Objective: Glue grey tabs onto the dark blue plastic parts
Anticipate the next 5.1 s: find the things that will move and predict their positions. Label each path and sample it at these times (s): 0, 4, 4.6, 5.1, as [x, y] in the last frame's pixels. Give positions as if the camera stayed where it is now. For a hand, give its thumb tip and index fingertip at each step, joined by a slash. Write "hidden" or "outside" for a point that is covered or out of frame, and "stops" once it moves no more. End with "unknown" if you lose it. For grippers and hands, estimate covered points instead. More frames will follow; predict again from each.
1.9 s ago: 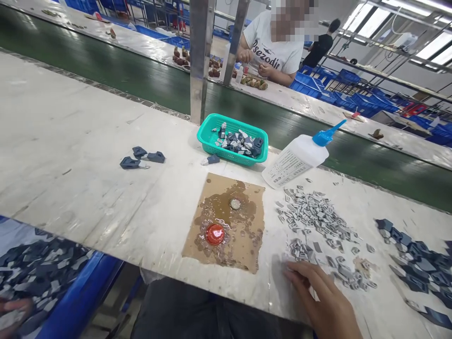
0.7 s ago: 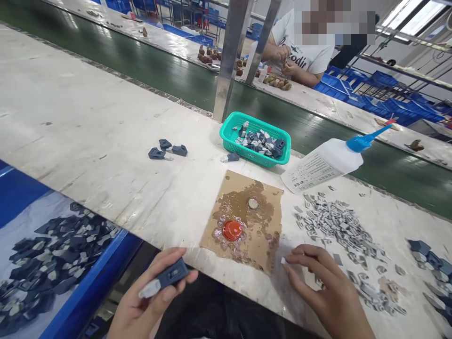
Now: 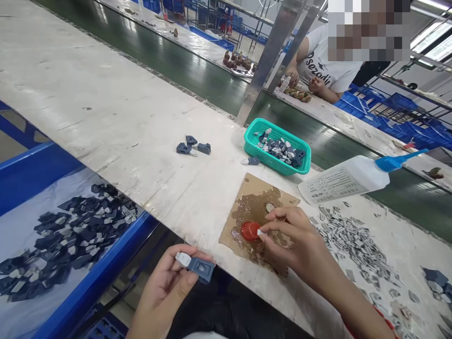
dark blue plastic part with grey tip: [203, 148] hidden [228, 284] [214, 275]
right hand: [267, 233]/[264, 234] [321, 298]/[310, 285] [309, 299]/[306, 285] [308, 293]/[306, 286]

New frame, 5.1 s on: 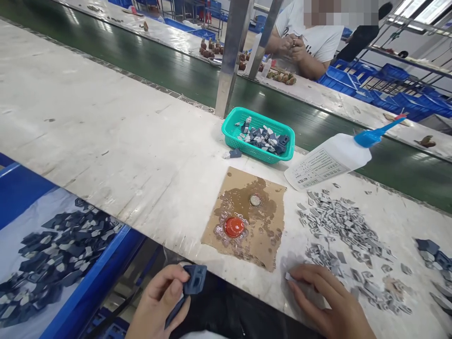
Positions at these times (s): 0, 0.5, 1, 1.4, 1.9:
dark blue plastic part with grey tip: [194, 280] [181, 287] [168, 280] [173, 280] [192, 276]
small grey tab: [288, 276] [267, 246] [236, 227] stops
left hand: [186, 275]/[187, 278] [180, 283]/[179, 274] [165, 271]/[166, 248] [172, 275]/[167, 267] [188, 271]/[189, 262]
right hand: [294, 283]/[293, 276] [274, 251]/[273, 248] [241, 227]/[240, 229] [240, 229]/[238, 229] [244, 230]/[242, 228]

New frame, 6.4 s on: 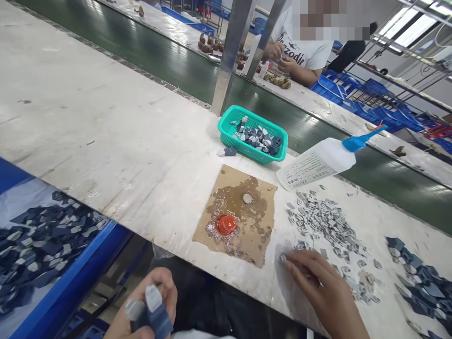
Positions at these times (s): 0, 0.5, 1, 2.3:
dark blue plastic part with grey tip: hidden hidden [167, 290] [191, 268]
dark blue plastic part with grey tip: hidden hidden [137, 317] [157, 294]
small grey tab: [283, 258] [280, 262] [245, 235] [225, 241]
right hand: [290, 266]/[287, 262] [289, 269]/[287, 263] [253, 236]/[249, 235] [231, 241]/[227, 239]

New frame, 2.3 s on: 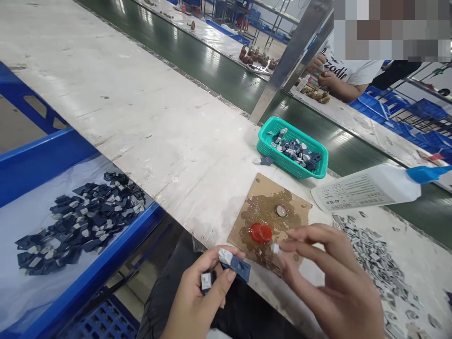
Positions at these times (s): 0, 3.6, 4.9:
dark blue plastic part with grey tip: [207, 282] hidden [210, 269]
small grey tab: hidden [321, 283] [270, 232]
right hand: [281, 249]/[277, 246] [332, 292]/[329, 288] [277, 235]/[271, 234]

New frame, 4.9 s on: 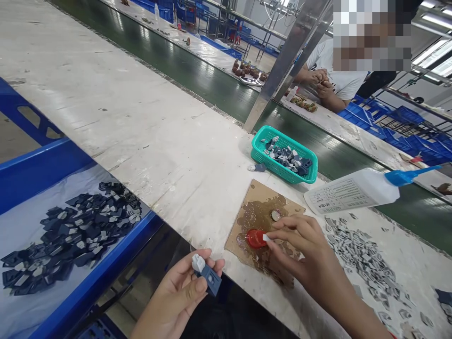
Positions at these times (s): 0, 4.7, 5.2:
white glue bottle with blue nozzle: [353, 191] [368, 165] [411, 181]
right hand: [272, 240]/[267, 239] [358, 161]/[366, 154] [440, 273]/outside

